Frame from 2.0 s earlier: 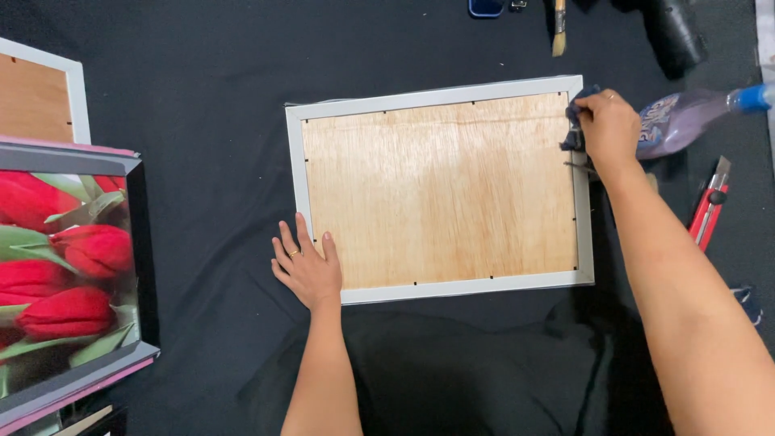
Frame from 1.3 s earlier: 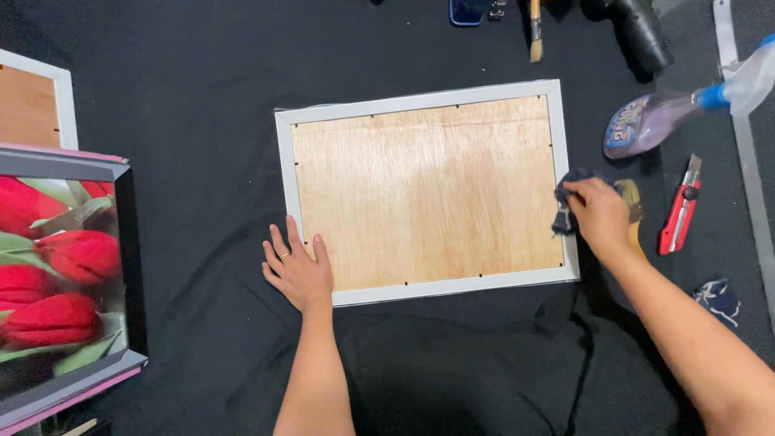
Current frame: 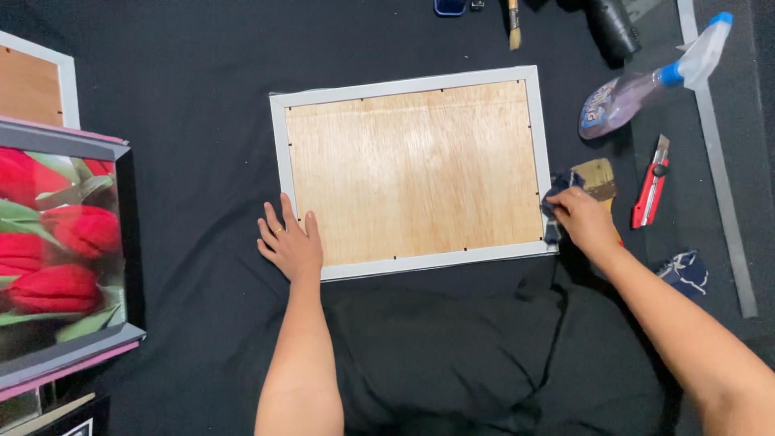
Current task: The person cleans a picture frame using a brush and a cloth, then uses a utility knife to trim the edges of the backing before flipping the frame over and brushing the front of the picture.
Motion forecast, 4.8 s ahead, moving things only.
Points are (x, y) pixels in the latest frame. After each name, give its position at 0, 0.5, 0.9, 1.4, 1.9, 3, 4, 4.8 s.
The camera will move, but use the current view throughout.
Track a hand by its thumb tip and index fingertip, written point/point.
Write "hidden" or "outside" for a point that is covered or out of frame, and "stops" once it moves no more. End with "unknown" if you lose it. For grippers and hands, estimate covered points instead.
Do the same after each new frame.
dark blue cleaning cloth: (558, 202) (560, 215) (534, 238) (476, 258) (467, 258) (379, 270) (488, 266) (461, 254)
left hand: (308, 214)/(283, 197) (309, 238)/(284, 209) (282, 240)/(254, 231) (290, 234)/(245, 232) (291, 241)/(246, 232) (298, 237)/(246, 230) stops
right hand: (554, 210)/(549, 203) (551, 251)/(548, 248) (500, 257)/(498, 250) (424, 267)/(420, 264) (428, 270)/(427, 270) (335, 283)/(338, 282) (495, 259)/(487, 253) (461, 261)/(454, 257)

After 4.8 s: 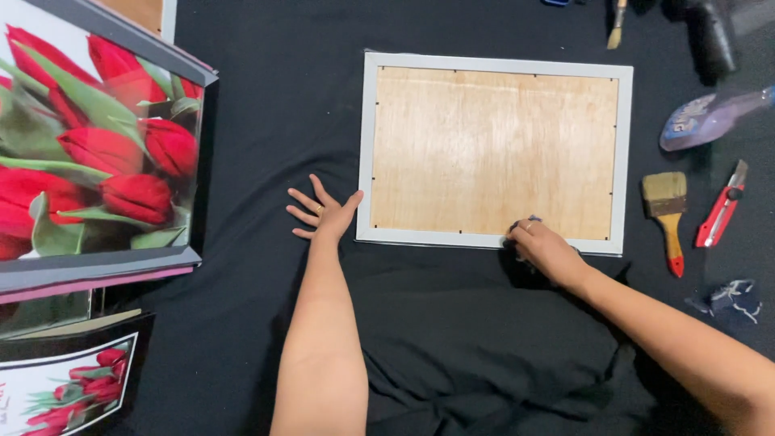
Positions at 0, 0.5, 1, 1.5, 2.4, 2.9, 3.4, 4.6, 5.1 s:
dark blue cleaning cloth: (521, 239) (444, 238) (382, 215) (388, 215) (391, 145) (391, 133) (401, 111) (511, 112) (578, 118)
left hand: (362, 192)/(311, 177) (361, 191)/(312, 177) (340, 180)/(312, 178) (339, 179)/(312, 177) (365, 195)/(308, 174) stops
right hand: (519, 246)/(513, 241) (397, 243)/(400, 242) (360, 170)/(358, 166) (366, 167)/(363, 161) (370, 106)/(369, 102) (374, 96)/(373, 87) (372, 71)/(375, 71) (536, 78)/(537, 73) (622, 78)/(622, 72)

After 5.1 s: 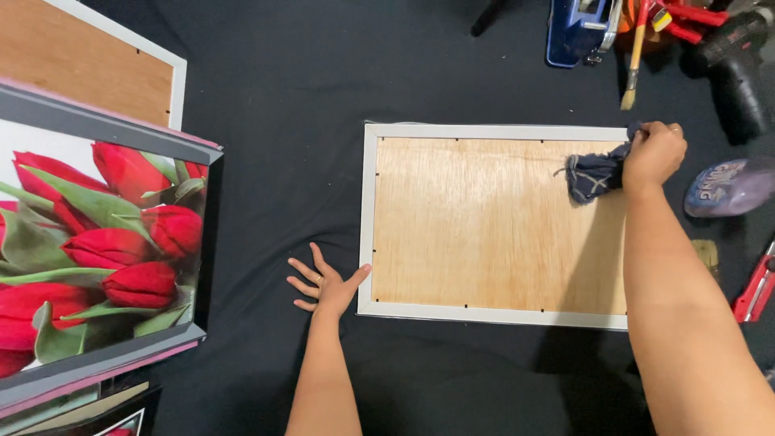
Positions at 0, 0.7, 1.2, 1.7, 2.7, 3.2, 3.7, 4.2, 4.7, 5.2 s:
dark blue cleaning cloth: (599, 171) (559, 168) (451, 149) (445, 152) (417, 214) (424, 259) (443, 309) (474, 315) (624, 300) (661, 298)
left hand: (372, 266)/(310, 247) (371, 263)/(313, 243) (373, 266)/(314, 243) (373, 266)/(315, 243) (342, 250)/(320, 245) (369, 264)/(317, 247) (373, 265)/(317, 246) (373, 261)/(317, 244) (375, 261)/(317, 244) (379, 266)/(313, 247)
right hand: (647, 131)/(646, 125) (517, 128)/(518, 126) (382, 130)/(382, 129) (378, 146)/(379, 147) (374, 261)/(375, 259) (423, 257)/(427, 242) (396, 335)/(393, 328) (414, 330)/(416, 330) (595, 324)/(593, 325) (660, 304)/(657, 299)

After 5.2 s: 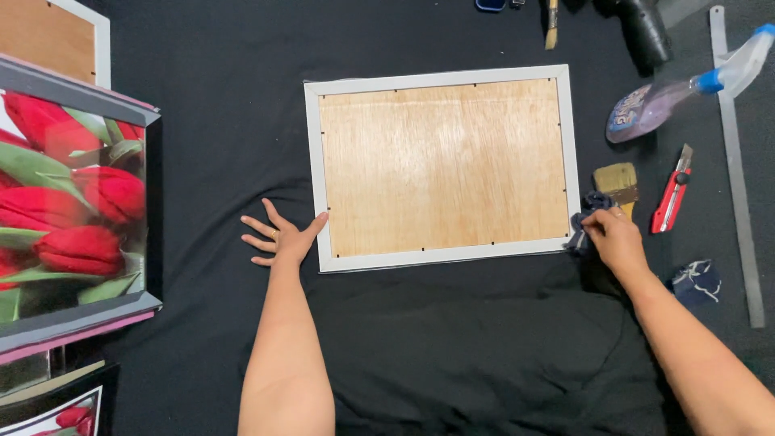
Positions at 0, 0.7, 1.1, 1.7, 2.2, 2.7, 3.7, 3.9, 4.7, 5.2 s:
dark blue cleaning cloth: (589, 222) (566, 219) (558, 133) (559, 155) (559, 99) (578, 187) (570, 191) (566, 153) (567, 178) (500, 243)
left hand: (329, 214)/(262, 202) (320, 204)/(261, 201) stops
right hand: (589, 227)/(585, 223) (569, 215)/(569, 208) (568, 121)/(569, 118) (571, 144)/(569, 142) (572, 86)/(566, 79) (573, 198)/(571, 194) (567, 207)/(564, 192) (567, 160)/(569, 145) (570, 197)/(566, 186) (496, 262)/(489, 258)

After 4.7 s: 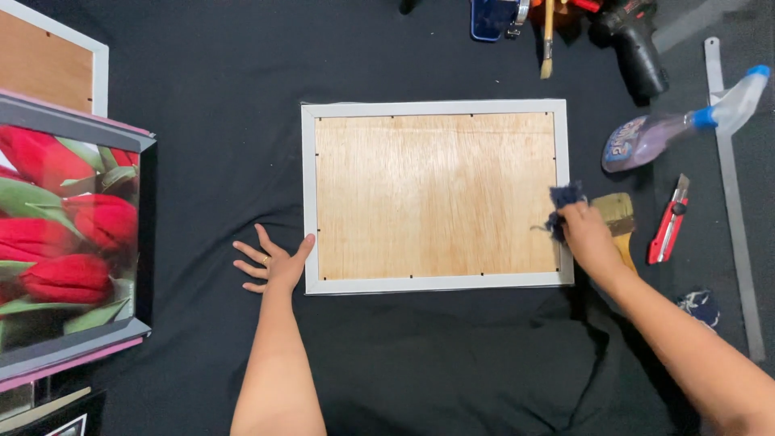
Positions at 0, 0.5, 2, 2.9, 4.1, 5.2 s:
dark blue cleaning cloth: (563, 206) (495, 271) (317, 224) (505, 96) (381, 173) (561, 217)
left hand: (313, 233)/(256, 227) (312, 233)/(257, 227) (282, 226)/(261, 226) (312, 236)/(257, 228) stops
right hand: (567, 225)/(563, 214) (491, 290)/(484, 286) (319, 260)/(308, 256) (509, 117)/(495, 98) (389, 208)/(377, 180) (550, 239)/(561, 218)

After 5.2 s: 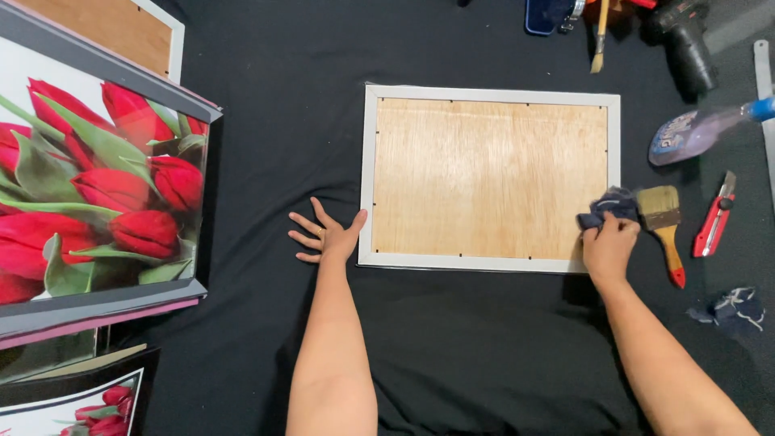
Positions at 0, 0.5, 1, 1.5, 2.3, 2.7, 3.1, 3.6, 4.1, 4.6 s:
dark blue cleaning cloth: (609, 208) (375, 230) (631, 246) (507, 250) (455, 249) (622, 243) (602, 219) (600, 120) (557, 103) (420, 93)
left hand: (365, 211)/(310, 201) (366, 213)/(314, 200) (362, 211)/(308, 202) (364, 211)/(309, 201) (365, 212)/(311, 202) (362, 213)/(316, 200) (403, 208)/(372, 186) stops
right hand: (597, 229)/(608, 210) (382, 263)/(367, 250) (628, 272)/(627, 258) (488, 268)/(487, 262) (474, 264)/(458, 256) (627, 247)/(631, 239) (615, 210)/(614, 204) (618, 108)/(620, 104) (543, 103)/(543, 97) (400, 106)/(398, 100)

